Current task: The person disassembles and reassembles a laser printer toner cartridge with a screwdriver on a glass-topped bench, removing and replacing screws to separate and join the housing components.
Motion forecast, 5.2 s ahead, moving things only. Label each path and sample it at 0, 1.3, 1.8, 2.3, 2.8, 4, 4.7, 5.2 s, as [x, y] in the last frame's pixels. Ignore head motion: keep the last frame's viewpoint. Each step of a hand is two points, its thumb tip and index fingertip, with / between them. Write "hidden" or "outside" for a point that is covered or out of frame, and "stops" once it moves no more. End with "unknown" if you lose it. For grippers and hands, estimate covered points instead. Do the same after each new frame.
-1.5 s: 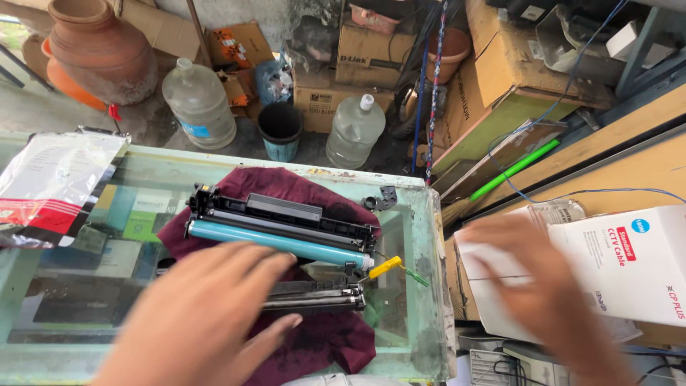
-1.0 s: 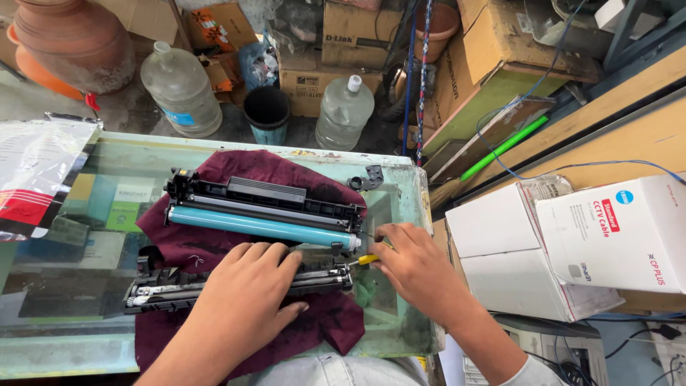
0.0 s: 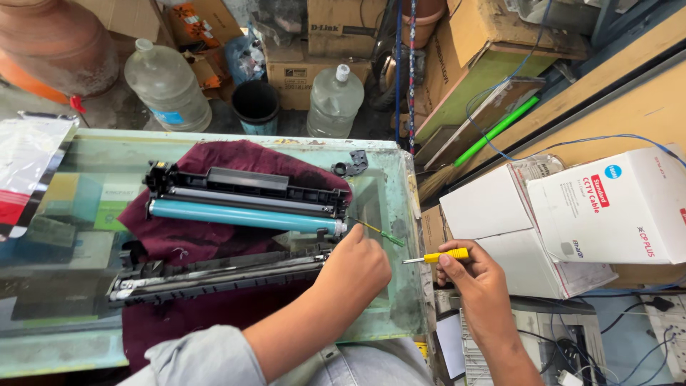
yellow-handled screwdriver: [442, 256] [409, 256] [407, 245] [409, 236] [416, 262] [386, 250] [378, 236] [371, 226]
small metal screw: hidden [356, 240] [355, 225] [348, 221] [340, 246] [350, 233] [340, 212] [342, 202]
left hand: [368, 267]/[364, 268] [344, 241]/[353, 234] [344, 226]/[355, 222] [338, 218]/[352, 213] [329, 242]/[337, 238] [338, 242]/[350, 229] [332, 213]/[334, 194] [338, 208]/[340, 188]
right hand: [444, 259]/[442, 251] [416, 272]/[427, 257] [411, 258]/[427, 244] [399, 250]/[399, 226] [407, 266]/[398, 247] [408, 257]/[383, 245] [393, 243]/[386, 218] [390, 226]/[375, 209]

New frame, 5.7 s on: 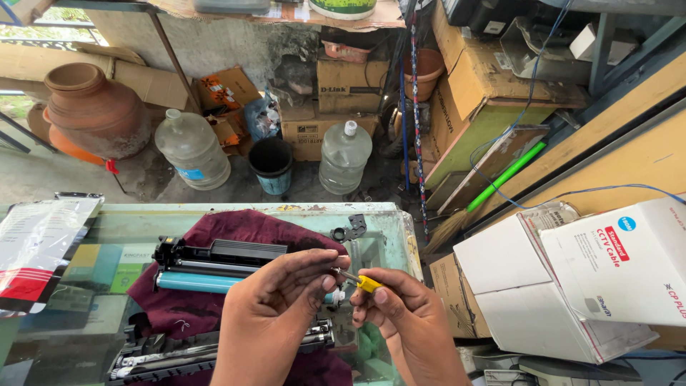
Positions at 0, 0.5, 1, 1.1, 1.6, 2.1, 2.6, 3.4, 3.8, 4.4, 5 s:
yellow-handled screwdriver: [367, 283] [390, 289] [407, 308] [403, 312] [376, 326] [353, 335] [346, 329] [345, 333] [344, 332] [356, 331] [351, 335]
black toner hopper half with roller: [217, 352] [217, 352] [220, 351] [217, 352] [199, 353] [195, 349] [193, 350] [190, 352] [189, 361] [214, 370] [215, 372]
small metal screw: [336, 270] [364, 276] [379, 296] [376, 299] [333, 321] [303, 332] [297, 328] hidden hidden hidden hidden
left hand: [322, 287]/[330, 257] [305, 348]/[294, 284] [272, 371]/[282, 324] [269, 373]/[281, 322] outside/[260, 324] outside/[248, 319] outside/[255, 315] outside/[251, 320] outside/[257, 327] outside/[287, 333] [271, 385]/[287, 330]
right hand: [383, 291]/[364, 276] [406, 299]/[388, 284] [419, 316]/[405, 303] [415, 319]/[400, 306] [385, 333]/[371, 318] [362, 344]/[348, 325] [355, 340]/[342, 320] [352, 344]/[341, 319] [356, 343]/[342, 319] [362, 339]/[355, 323] [354, 348]/[355, 329]

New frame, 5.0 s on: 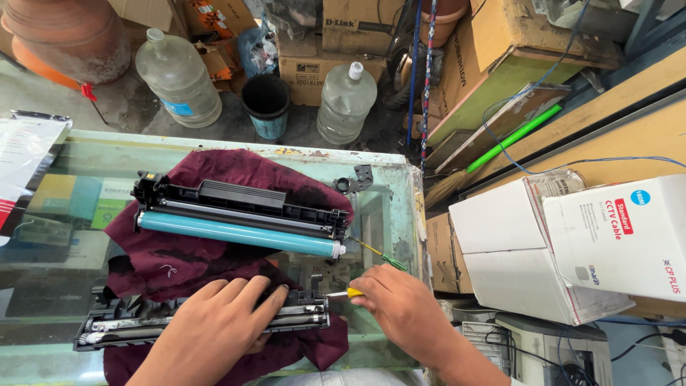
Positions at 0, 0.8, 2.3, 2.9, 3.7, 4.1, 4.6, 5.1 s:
yellow-handled screwdriver: [352, 293] [350, 294] [341, 313] [321, 311] [330, 313] [357, 310] [328, 307] [332, 306]
black toner hopper half with roller: [206, 321] [204, 319] [186, 328] [194, 325] [191, 327] [200, 322] stops
left hand: [265, 336]/[284, 283] [264, 330]/[282, 283] [243, 334]/[264, 293] [248, 336]/[268, 293] [250, 340]/[270, 293] [254, 349]/[274, 292] [253, 349]/[278, 291] [250, 348]/[280, 290]
right hand: [354, 305]/[356, 287] [357, 303]/[354, 287] [331, 322]/[332, 313] [339, 326]/[327, 311] [342, 325]/[334, 303] [341, 324]/[345, 307] [337, 316]/[341, 314] [349, 320]/[344, 304]

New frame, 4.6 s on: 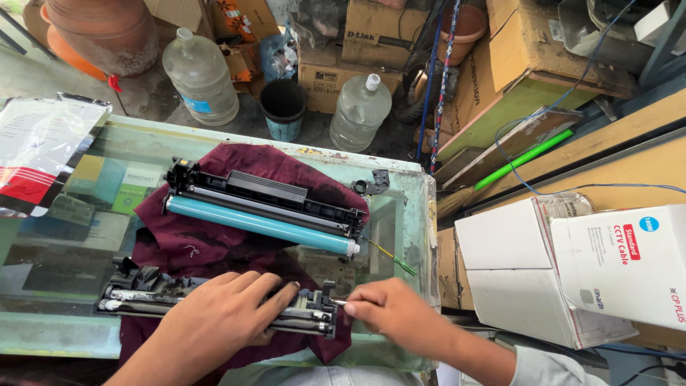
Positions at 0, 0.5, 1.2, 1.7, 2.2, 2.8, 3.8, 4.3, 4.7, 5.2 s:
yellow-handled screwdriver: [341, 303] [346, 303] [370, 308] [352, 314] [348, 307] [354, 313] [361, 321] [356, 315] [371, 324] [365, 314]
black toner hopper half with roller: [217, 305] [217, 305] [224, 304] [225, 310] [226, 306] [229, 309] [235, 316] [229, 311] [225, 313] [223, 309]
left hand: [266, 338]/[295, 283] [264, 337]/[296, 283] [270, 339]/[298, 285] [271, 340]/[298, 290] [271, 341]/[302, 287] [270, 345]/[300, 289] [272, 362]/[302, 304] [272, 352]/[300, 294] [271, 351]/[298, 295] [264, 347]/[292, 292]
right hand: [350, 313]/[353, 312] [361, 318]/[358, 301] [360, 314]/[365, 300] [360, 316]/[360, 312] [366, 321]/[357, 302] [365, 312]/[369, 316] [366, 324]/[368, 334] [374, 325]/[358, 301] [361, 334]/[356, 321] [367, 328]/[368, 307]

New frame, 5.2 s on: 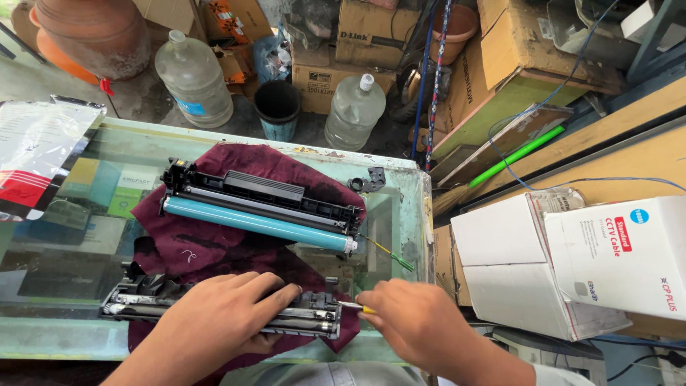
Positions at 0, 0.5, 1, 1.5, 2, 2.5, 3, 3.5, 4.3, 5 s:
yellow-handled screwdriver: [362, 309] [344, 344] [360, 337] [353, 325] [371, 332] [355, 319] [351, 322] [351, 315] [358, 322] hidden
black toner hopper half with roller: [221, 308] [218, 325] [209, 327] [221, 320] [220, 318] [223, 311] stops
left hand: [262, 345]/[290, 289] [250, 347]/[285, 308] [253, 354]/[284, 304] [263, 363]/[297, 302] [264, 356]/[294, 302] [268, 361]/[298, 298] [270, 357]/[301, 299] [268, 357]/[298, 296] [267, 360]/[299, 298] [269, 354]/[299, 296]
right hand: [365, 323]/[365, 302] [375, 355]/[368, 336] [356, 344]/[355, 347] [383, 338]/[363, 314] [361, 335]/[353, 327] [370, 332]/[364, 311] [364, 339]/[359, 319] [365, 319]/[361, 329] [359, 333]/[358, 323] [373, 322]/[358, 302]

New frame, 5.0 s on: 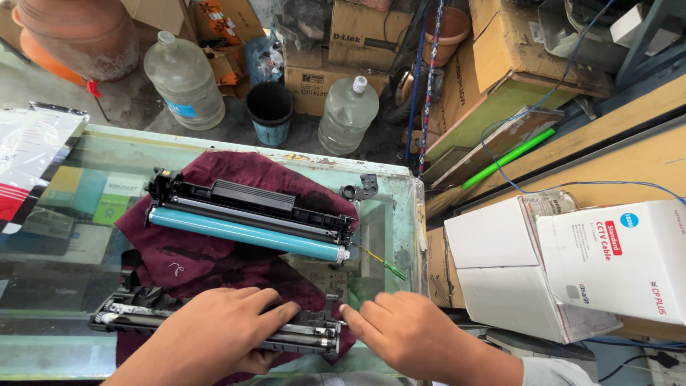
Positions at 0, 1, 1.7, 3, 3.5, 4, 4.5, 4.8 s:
yellow-handled screwdriver: hidden hidden [357, 324] hidden [376, 312] [376, 312] [376, 312] hidden
black toner hopper half with roller: [215, 322] [212, 321] [222, 322] [219, 318] [220, 315] [314, 268] [352, 256] [376, 260]
left hand: [260, 369]/[291, 308] [260, 366]/[291, 308] [263, 362]/[290, 307] [271, 349]/[285, 302] [255, 339]/[264, 297] [319, 300]/[317, 255] [389, 218]/[345, 203] [279, 225]/[269, 194]
right hand: [366, 335]/[351, 314] [356, 335]/[346, 315] [349, 329]/[350, 322] [349, 305]/[336, 274] [382, 307]/[378, 275] [347, 340]/[343, 270] [361, 272]/[356, 233] [402, 258]/[369, 230]

